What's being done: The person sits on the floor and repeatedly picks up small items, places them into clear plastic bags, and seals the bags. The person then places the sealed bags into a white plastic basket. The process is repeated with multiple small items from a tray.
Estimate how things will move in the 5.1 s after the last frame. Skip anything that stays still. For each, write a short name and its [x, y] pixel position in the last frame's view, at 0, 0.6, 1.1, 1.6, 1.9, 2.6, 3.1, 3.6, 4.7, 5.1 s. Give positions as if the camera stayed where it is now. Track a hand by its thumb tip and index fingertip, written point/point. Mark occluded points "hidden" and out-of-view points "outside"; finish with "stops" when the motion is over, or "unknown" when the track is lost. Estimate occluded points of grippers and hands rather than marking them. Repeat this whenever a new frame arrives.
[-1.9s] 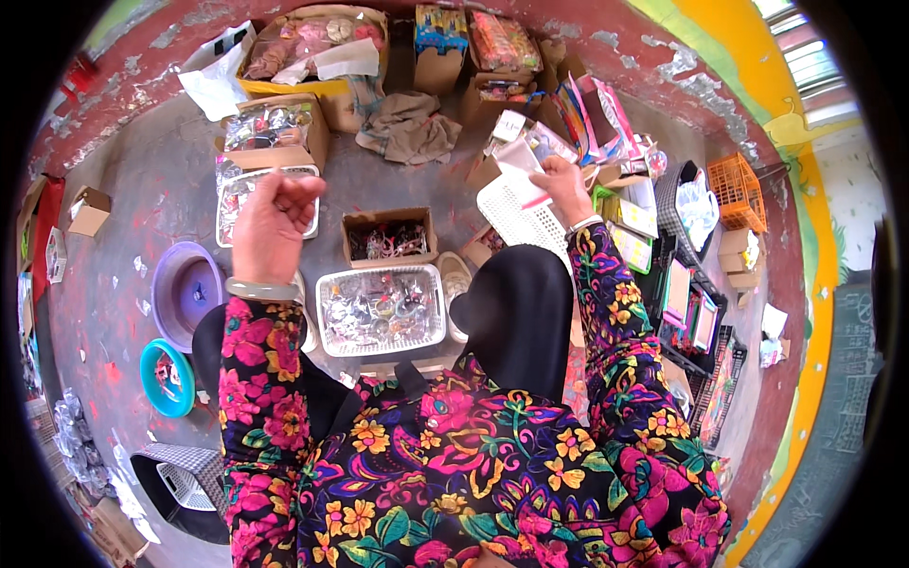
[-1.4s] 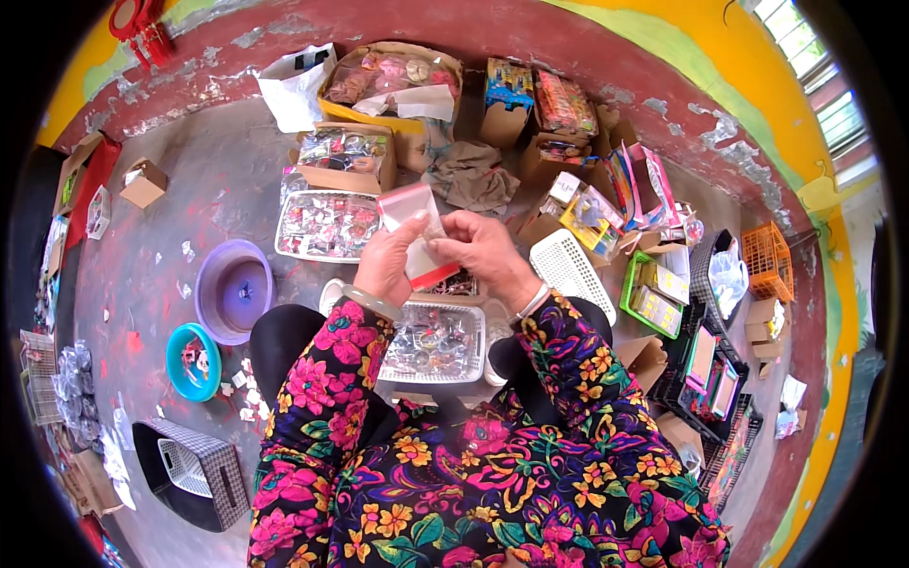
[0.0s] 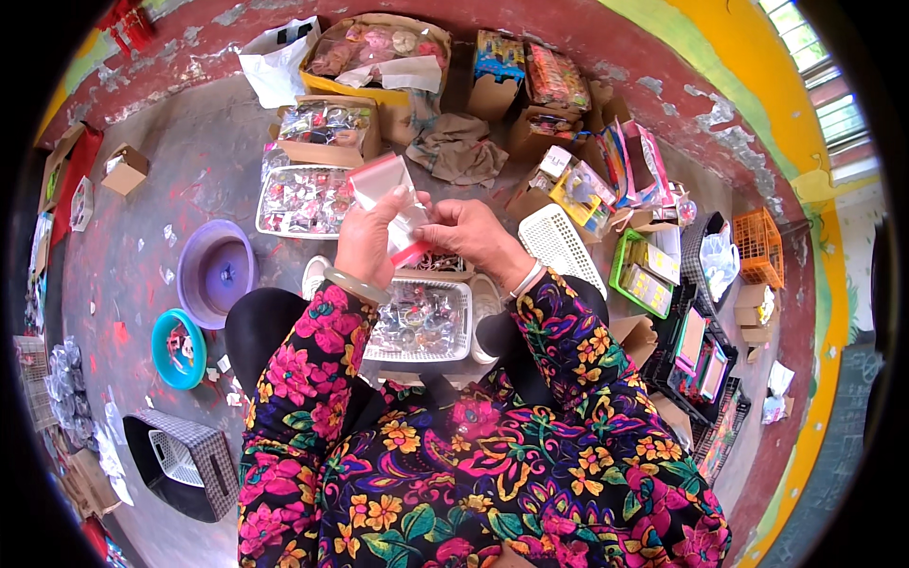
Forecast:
stack of clear plastic bags with red strips: [393, 207] [390, 207] [382, 193] [390, 190] [389, 189] [367, 193] [374, 183] [566, 191] hidden hidden
left hand: [402, 191]/[410, 187] [394, 190]/[403, 187] [393, 181]/[396, 171] [405, 183]/[405, 169] [403, 181]/[404, 169] [369, 177]/[375, 167] [375, 164]/[383, 153] [389, 165]/[416, 170] [423, 206]/[423, 179] [425, 217]/[426, 205]
right hand: [420, 226]/[424, 231] [421, 229]/[425, 232] [420, 213]/[415, 214] [427, 203]/[420, 211] [424, 202]/[418, 209] [423, 210]/[412, 209] [439, 200]/[430, 203] [587, 224]/[587, 225] [439, 209]/[428, 188] [456, 193]/[448, 178]

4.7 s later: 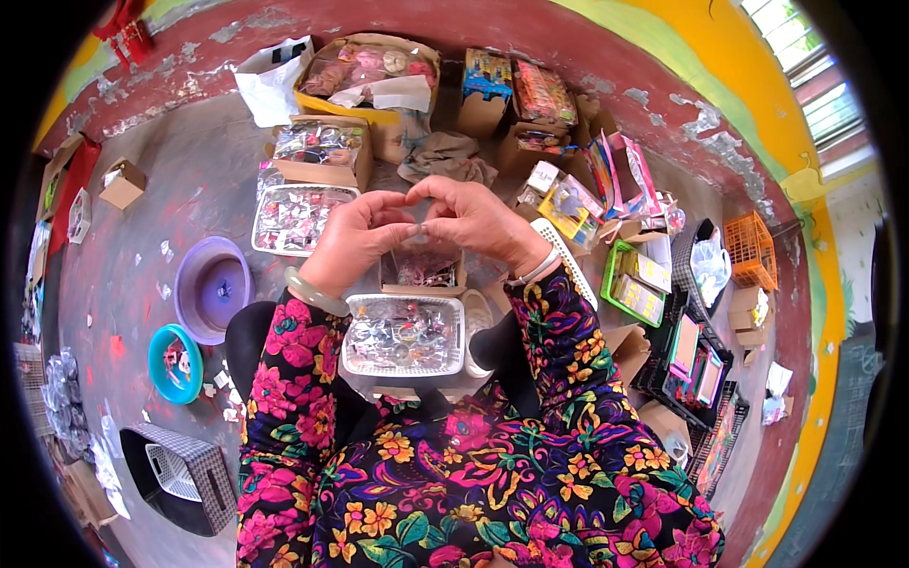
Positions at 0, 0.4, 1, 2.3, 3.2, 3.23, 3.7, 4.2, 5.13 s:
single clear plastic bag with red strip: [419, 248] [427, 238] [418, 230] [429, 238] [429, 243] [429, 243] [430, 248] [428, 232] [428, 260]
left hand: [412, 224]/[412, 198] [414, 235]/[416, 223] [405, 228]/[406, 209] [423, 230]/[428, 230] [424, 242]/[434, 228] [425, 245]/[435, 229] [426, 256]/[440, 226] [426, 243]/[426, 236] [435, 269]/[439, 261]
right hand: [427, 227]/[417, 207] [443, 211]/[436, 197] [450, 207]/[446, 213] [433, 221]/[431, 221] [434, 236]/[431, 222] [435, 238]/[432, 224] [437, 247]/[440, 233] [441, 224]/[443, 218] [430, 255]/[441, 240]

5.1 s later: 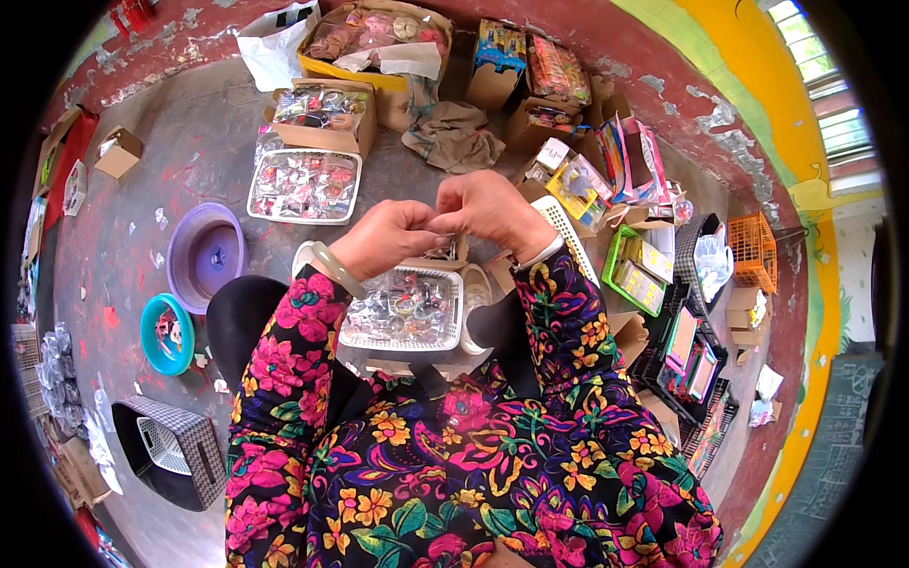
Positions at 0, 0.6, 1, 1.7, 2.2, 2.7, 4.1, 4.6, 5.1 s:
single clear plastic bag with red strip: [432, 231] [439, 222] [427, 203] [378, 173] [380, 181] [382, 169] [395, 173] [405, 176] [411, 182]
pink hair tie with pearl bead: hidden hidden hidden hidden hidden [433, 219] [423, 180] [423, 177] [440, 181]
left hand: [439, 242]/[443, 233] [435, 210]/[446, 208] [417, 190]/[430, 185] [352, 168]/[373, 158] [352, 178]/[374, 171] [356, 163]/[379, 156] [370, 168]/[390, 169] [378, 172]/[402, 175] [388, 175]/[412, 178]
right hand: [434, 227]/[446, 212] [441, 220]/[446, 198] [443, 187]/[441, 183] [447, 248]/[444, 247] [442, 264]/[444, 263] [431, 211]/[430, 211] [441, 173]/[431, 171] [438, 174]/[429, 169] [448, 161]/[438, 159]

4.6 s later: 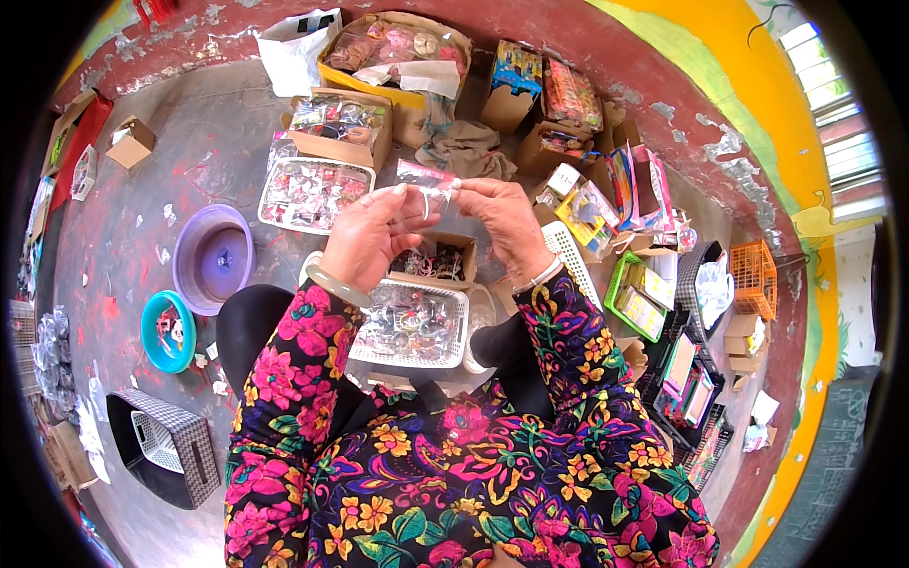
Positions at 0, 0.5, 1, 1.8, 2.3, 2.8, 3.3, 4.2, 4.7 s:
single clear plastic bag with red strip: [422, 195] [427, 201] [431, 209] [432, 237] [444, 239] [445, 238] [442, 246] [437, 239] [445, 236]
pink hair tie with pearl bead: [439, 196] [455, 201] [487, 194] [469, 207] [463, 225] [459, 228] [446, 236] [453, 208] [460, 218]
left hand: [396, 188]/[419, 193] [407, 192]/[428, 197] [413, 201]/[428, 202] [430, 216]/[439, 215] [439, 224]/[452, 216] [440, 221]/[453, 218] [444, 231]/[452, 229] [431, 216]/[443, 218] [436, 219]/[450, 216]
right hand: [454, 194]/[445, 189] [464, 182]/[454, 179] [501, 179]/[492, 173] [477, 196]/[465, 195] [466, 216]/[457, 215] [462, 211]/[461, 211] [455, 233]/[451, 220] [475, 208]/[465, 194] [485, 212]/[473, 204]

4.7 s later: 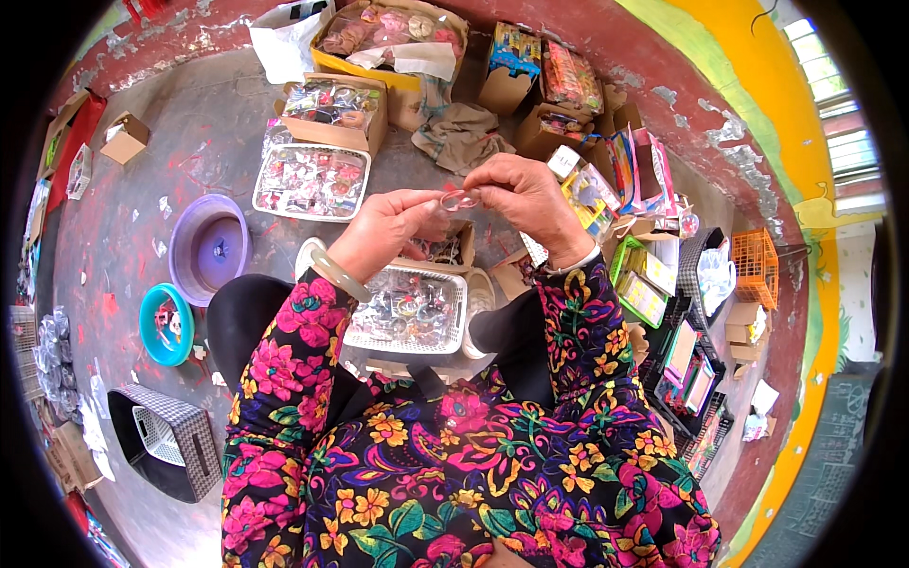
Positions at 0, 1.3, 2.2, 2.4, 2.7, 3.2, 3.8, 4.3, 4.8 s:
single clear plastic bag with red strip: [442, 219] [442, 231] [439, 231] [439, 228] [440, 227] [441, 222] [430, 189] stops
pink hair tie with pearl bead: [457, 200] [447, 224] [452, 205] [448, 204] [448, 214] [446, 220] [430, 200] stops
left hand: [432, 201]/[446, 198] [439, 211]/[448, 209] [430, 198]/[446, 196] [427, 194]/[444, 192] [433, 200]/[449, 194] [434, 199]/[451, 193] [409, 174]/[428, 165] [405, 172]/[425, 163] [407, 171]/[420, 160]
right hand: [482, 194]/[471, 186] [462, 211]/[450, 202] [472, 211]/[461, 172] [469, 209]/[460, 169] [464, 218]/[446, 183] [468, 200]/[459, 194] [452, 180]/[449, 172] [454, 176]/[448, 176] [458, 174]/[451, 176]

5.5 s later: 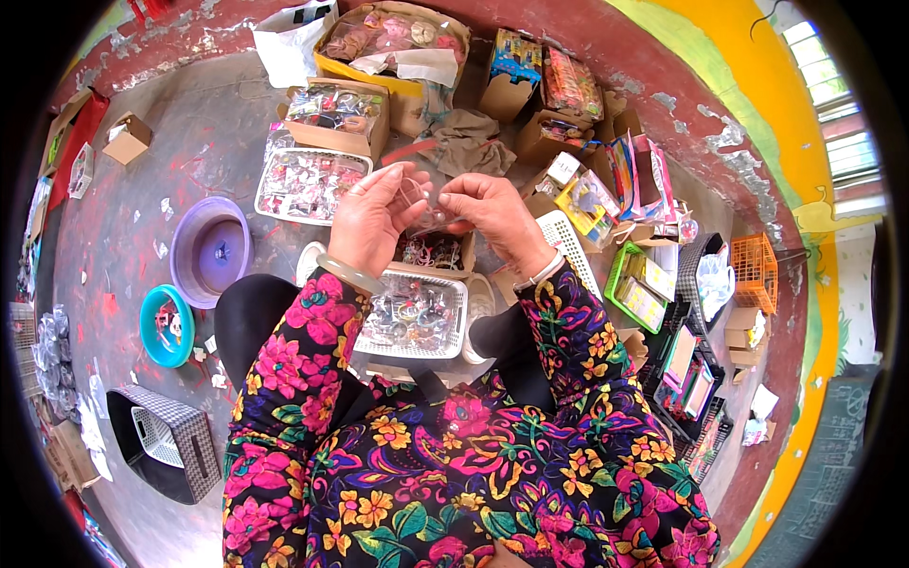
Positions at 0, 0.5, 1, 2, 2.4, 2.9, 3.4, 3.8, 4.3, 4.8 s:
single clear plastic bag with red strip: [422, 187] [418, 184] [413, 187] [437, 202] [441, 210] [432, 229] [434, 227] stops
pink hair tie with pearl bead: [420, 199] [417, 196] [414, 201] [431, 215] [434, 221] hidden hidden hidden hidden hidden
left hand: [393, 171]/[411, 168] [387, 169]/[405, 164] [387, 169]/[405, 165] [423, 187]/[440, 185] [426, 194]/[440, 194] [434, 216]/[448, 210] [427, 221]/[440, 217] stops
right hand: [445, 193]/[440, 196] [444, 198]/[439, 198] [443, 210]/[439, 213] [462, 178]/[455, 176] [479, 165]/[480, 159] [437, 216]/[444, 216] [443, 219]/[448, 218] [438, 220]/[445, 216] [444, 216]/[447, 211] [447, 214]/[450, 213]

